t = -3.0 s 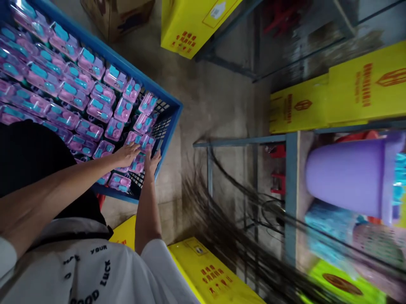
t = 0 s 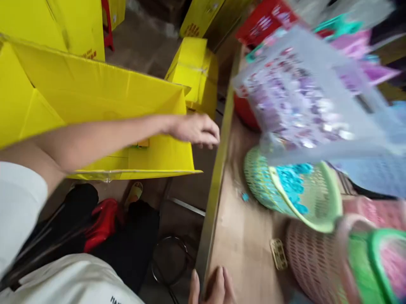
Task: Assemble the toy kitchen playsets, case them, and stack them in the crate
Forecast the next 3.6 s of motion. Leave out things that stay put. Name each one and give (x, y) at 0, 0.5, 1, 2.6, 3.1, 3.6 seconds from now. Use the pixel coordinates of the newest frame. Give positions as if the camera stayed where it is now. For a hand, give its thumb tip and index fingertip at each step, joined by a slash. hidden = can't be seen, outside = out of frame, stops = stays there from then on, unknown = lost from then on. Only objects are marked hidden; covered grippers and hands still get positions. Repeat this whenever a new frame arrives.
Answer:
pink and teal toy kitchen base: hidden (84, 136) hidden hidden (242, 200) hidden
pink and teal toy kitchen base: hidden (81, 146) (81, 146) hidden (215, 236) (313, 300)
right hand: (192, 267)/(221, 260) (176, 162)/(175, 155) (136, 166)/(134, 167) unknown

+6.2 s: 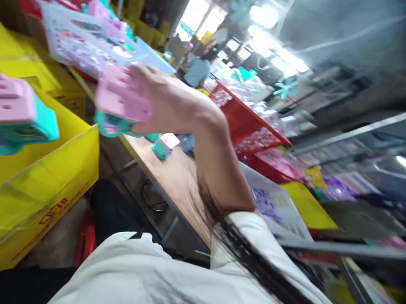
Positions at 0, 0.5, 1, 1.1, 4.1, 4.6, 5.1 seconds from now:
pink and teal toy kitchen base: hidden (179, 163) (168, 154) (167, 153) (188, 154) stops
pink and teal toy kitchen base: (122, 103) (209, 179) (206, 172) (206, 171) (211, 172) stops
right hand: (128, 127)/(120, 84) (204, 184)/(218, 168) (210, 170)/(217, 167) (211, 171)/(216, 166) (244, 177)/(248, 177) (245, 179)/(245, 176) (264, 175)/(258, 173)

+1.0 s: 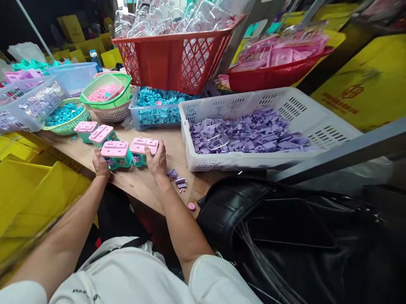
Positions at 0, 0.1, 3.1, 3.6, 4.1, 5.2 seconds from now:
pink and teal toy kitchen base: (117, 154) (115, 154) (128, 145) stops
handful of small purple plastic parts: hidden hidden hidden hidden (220, 108) (233, 85)
right hand: (147, 147)/(159, 137) (149, 147)/(157, 137) (205, 125)/(215, 120) (208, 126)/(212, 121) (224, 108)/(219, 108) (228, 67)/(226, 81)

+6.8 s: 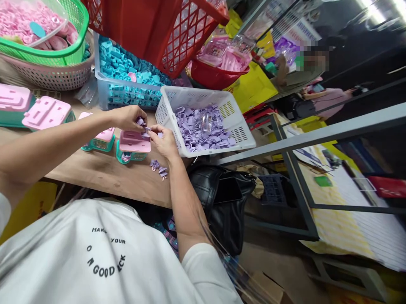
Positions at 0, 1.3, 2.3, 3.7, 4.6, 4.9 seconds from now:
pink and teal toy kitchen base: (47, 115) (47, 115) (47, 115) (47, 115) (71, 131) (75, 123)
handful of small purple plastic parts: (141, 122) (104, 115) (102, 112) (101, 120) hidden hidden
handful of small purple plastic parts: (159, 135) (116, 125) (121, 122) (119, 129) (68, 104) (77, 103)
left hand: (144, 131)/(143, 130) (103, 92)/(111, 110) (109, 119)/(110, 119) (105, 122)/(106, 120) (63, 129)/(61, 120) (57, 115)/(73, 94)
right hand: (147, 131)/(146, 131) (98, 119)/(106, 117) (105, 121)/(107, 118) (109, 123)/(109, 122) (56, 92)/(73, 104) (72, 100)/(74, 103)

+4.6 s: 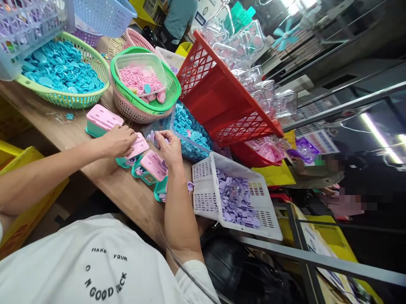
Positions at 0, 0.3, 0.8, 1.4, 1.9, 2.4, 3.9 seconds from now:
left hand: (134, 149)/(133, 141) (136, 138)/(151, 126) (152, 136)/(150, 134) (151, 137)/(153, 124) (127, 113)/(129, 109) (112, 112)/(109, 117) (119, 112)/(118, 115)
right hand: (155, 130)/(154, 137) (153, 133)/(152, 136) (151, 132)/(149, 133) (161, 123)/(158, 123) (122, 111)/(122, 101) (111, 112)/(110, 113) (114, 109)/(113, 115)

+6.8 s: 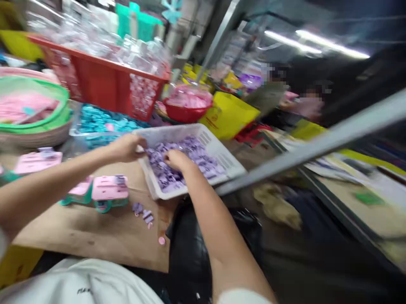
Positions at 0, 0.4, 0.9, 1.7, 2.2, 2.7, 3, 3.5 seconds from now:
handful of small blue plastic parts: hidden hidden hidden hidden hidden hidden (90, 108) (65, 96)
left hand: (146, 154)/(146, 153) (148, 171)/(145, 166) (58, 155)/(65, 155) (98, 115)/(99, 118) (91, 108)/(95, 108) unknown
right hand: (167, 162)/(164, 165) (162, 164)/(162, 170) (128, 108)/(127, 111) (125, 131)/(125, 129) (107, 136)/(103, 133) (105, 126)/(108, 126) (104, 115)/(107, 117) (94, 116)/(90, 117)

